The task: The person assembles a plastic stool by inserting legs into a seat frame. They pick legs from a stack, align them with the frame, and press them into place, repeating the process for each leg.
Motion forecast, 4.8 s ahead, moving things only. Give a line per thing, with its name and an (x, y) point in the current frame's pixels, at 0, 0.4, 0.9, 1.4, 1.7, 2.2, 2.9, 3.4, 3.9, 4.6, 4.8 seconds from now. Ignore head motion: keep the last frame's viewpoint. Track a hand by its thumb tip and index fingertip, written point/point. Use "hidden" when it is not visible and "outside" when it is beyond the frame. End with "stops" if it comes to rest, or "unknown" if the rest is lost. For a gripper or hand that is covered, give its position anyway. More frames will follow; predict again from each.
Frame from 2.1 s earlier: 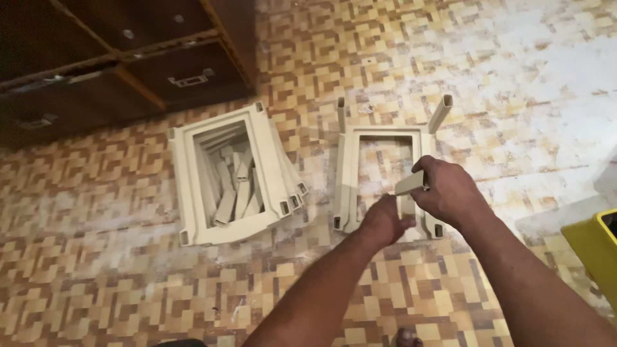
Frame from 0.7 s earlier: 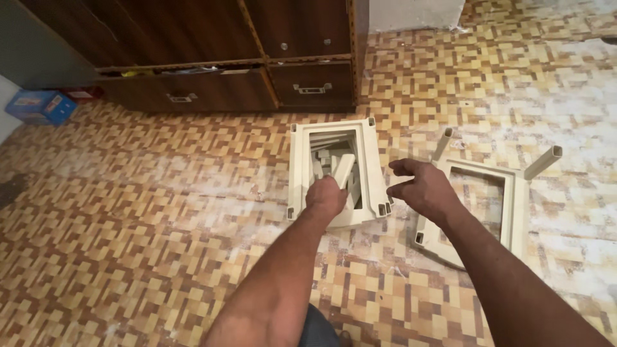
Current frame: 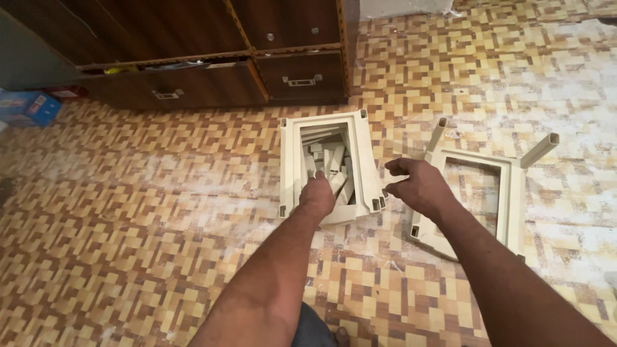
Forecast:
cream plastic stool frame: (470, 204) (470, 204) (470, 204) (470, 204) (470, 204) (470, 204) (470, 204) (477, 204) (489, 221) (491, 225) (489, 229)
cream plastic stool leg: (437, 135) (437, 135) (437, 135) (437, 135) (437, 135) hidden hidden hidden hidden (462, 155) (460, 154)
left hand: (327, 194)/(319, 175) (372, 183)/(363, 163) (437, 195)/(426, 166) (457, 186)/(443, 165) (468, 169)/(452, 152) (465, 139)/(454, 100) (457, 140)/(456, 109) (446, 145)/(450, 132) (462, 154)/(472, 143) (462, 171)/(456, 153) (459, 178)/(451, 159)
right hand: (389, 189)/(391, 166) (428, 179)/(430, 155) (462, 175)/(465, 153) (494, 190)/(500, 169) (496, 180)/(501, 157) (497, 176)/(499, 157) (503, 181)/(504, 161) (503, 183)/(504, 163) (491, 179)/(495, 160) (469, 157)/(468, 142) (461, 153)/(465, 142)

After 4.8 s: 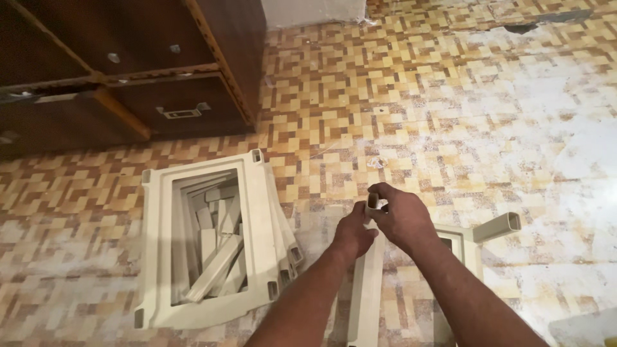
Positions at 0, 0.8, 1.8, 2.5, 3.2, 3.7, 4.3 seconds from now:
cream plastic stool frame: (418, 297) (418, 296) (414, 316) stops
cream plastic stool leg: (370, 208) (371, 210) (370, 207) (212, 222) (217, 247) (221, 264) (221, 264)
cream plastic stool leg: (496, 227) (496, 227) (496, 227) (496, 227) (496, 227) (496, 227) (521, 254)
left hand: (377, 232)/(367, 206) (366, 233)/(365, 216) (362, 238)/(354, 218) (217, 259)/(197, 245) (235, 257)/(218, 235) (377, 251)/(360, 225) (466, 253)/(452, 218)
right hand: (369, 211)/(374, 192) (368, 213)/(375, 202) (373, 203)/(388, 181) (276, 248)/(283, 212) (316, 251)/(314, 218) (432, 244)/(436, 214) (495, 252)/(511, 225)

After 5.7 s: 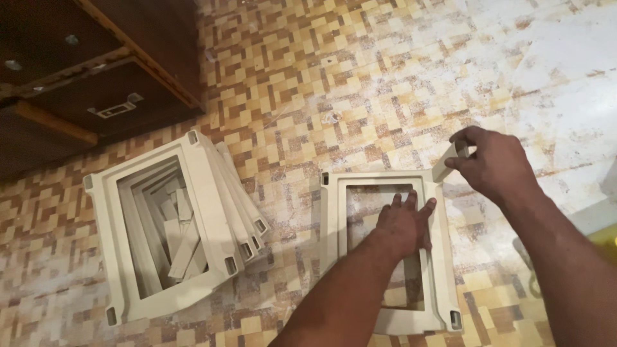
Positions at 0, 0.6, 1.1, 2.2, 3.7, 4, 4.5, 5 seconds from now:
cream plastic stool frame: (386, 251) (387, 252) (378, 247) (378, 247) (360, 181) (309, 166) (178, 137) (164, 132)
cream plastic stool leg: (449, 161) (450, 162) (415, 168) (188, 226) (190, 237) stops
left hand: (429, 249)/(433, 199) (429, 248)/(437, 197) (402, 216)/(375, 165) (176, 259)/(171, 245) (311, 215)/(294, 199) (217, 195)/(223, 176) (83, 206)/(129, 181) (65, 205)/(113, 175)
right hand: (447, 163)/(456, 141) (455, 167)/(465, 150) (426, 170)/(438, 143) (209, 255)/(201, 209) (401, 217)/(437, 148) (364, 198)/(454, 90) unknown

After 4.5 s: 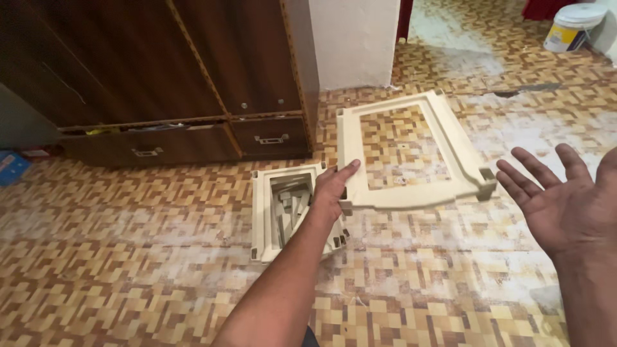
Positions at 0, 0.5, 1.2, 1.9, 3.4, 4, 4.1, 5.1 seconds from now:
cream plastic stool frame: (407, 149) (406, 146) (440, 185) (445, 202) (441, 236) (438, 248) stops
left hand: (358, 164)/(356, 165) (358, 161)/(353, 161) (400, 196)/(377, 179) (407, 216)/(394, 205) (407, 255)/(395, 242) (405, 267)/(398, 255) (405, 268)/(395, 253) (395, 275)/(387, 255)
right hand: outside/(566, 149) (506, 157)/(535, 138) (479, 222)/(492, 227) (478, 241)/(512, 232) (482, 280)/(500, 272) (478, 287)/(496, 276) (476, 287)/(495, 279) (469, 299)/(480, 292)

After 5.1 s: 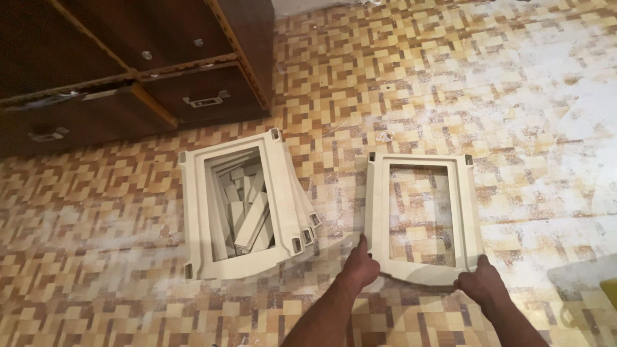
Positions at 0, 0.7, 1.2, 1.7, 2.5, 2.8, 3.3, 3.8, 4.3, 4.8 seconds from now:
cream plastic stool leg: (252, 222) (252, 222) (252, 222) (252, 220) (252, 216) (244, 210) (259, 145) (329, 160) (408, 199) (432, 211)
left hand: (371, 263)/(360, 234) (372, 252)/(358, 223) (299, 213)/(291, 194) (251, 228)/(248, 220) (245, 239)/(239, 216) (242, 234)/(221, 213) (249, 182)/(257, 171) (276, 197)/(315, 199) (316, 231)/(324, 215) (334, 230)/(351, 215)
right hand: (460, 281)/(473, 268) (435, 246)/(440, 216) (334, 211)/(351, 168) (273, 232)/(281, 194) (288, 222)/(289, 193) (296, 227)/(298, 198) (319, 218)/(325, 194) (353, 223)/(351, 199) (408, 230)/(410, 233) (427, 239)/(426, 236)

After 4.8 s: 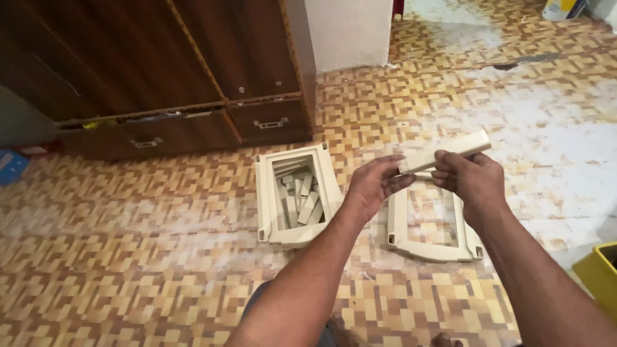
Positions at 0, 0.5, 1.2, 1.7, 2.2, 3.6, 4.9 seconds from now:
cream plastic stool frame: (433, 214) (433, 214) (433, 214) (433, 208) (432, 205) (434, 204) (419, 198)
cream plastic stool leg: (444, 152) (430, 164) (417, 155) (409, 147) (404, 150) (399, 154) (386, 152)
left hand: (392, 162)/(399, 159) (399, 175)/(404, 172) (403, 181)/(395, 175) (396, 194)/(398, 177) (396, 197)/(398, 177) (399, 196)/(400, 180) (353, 190)/(351, 184)
right hand: (443, 153)/(442, 157) (429, 166)/(427, 170) (413, 165)/(415, 160) (406, 156)/(407, 154) (401, 159)/(406, 158) (396, 163)/(403, 158) (372, 189)/(377, 178)

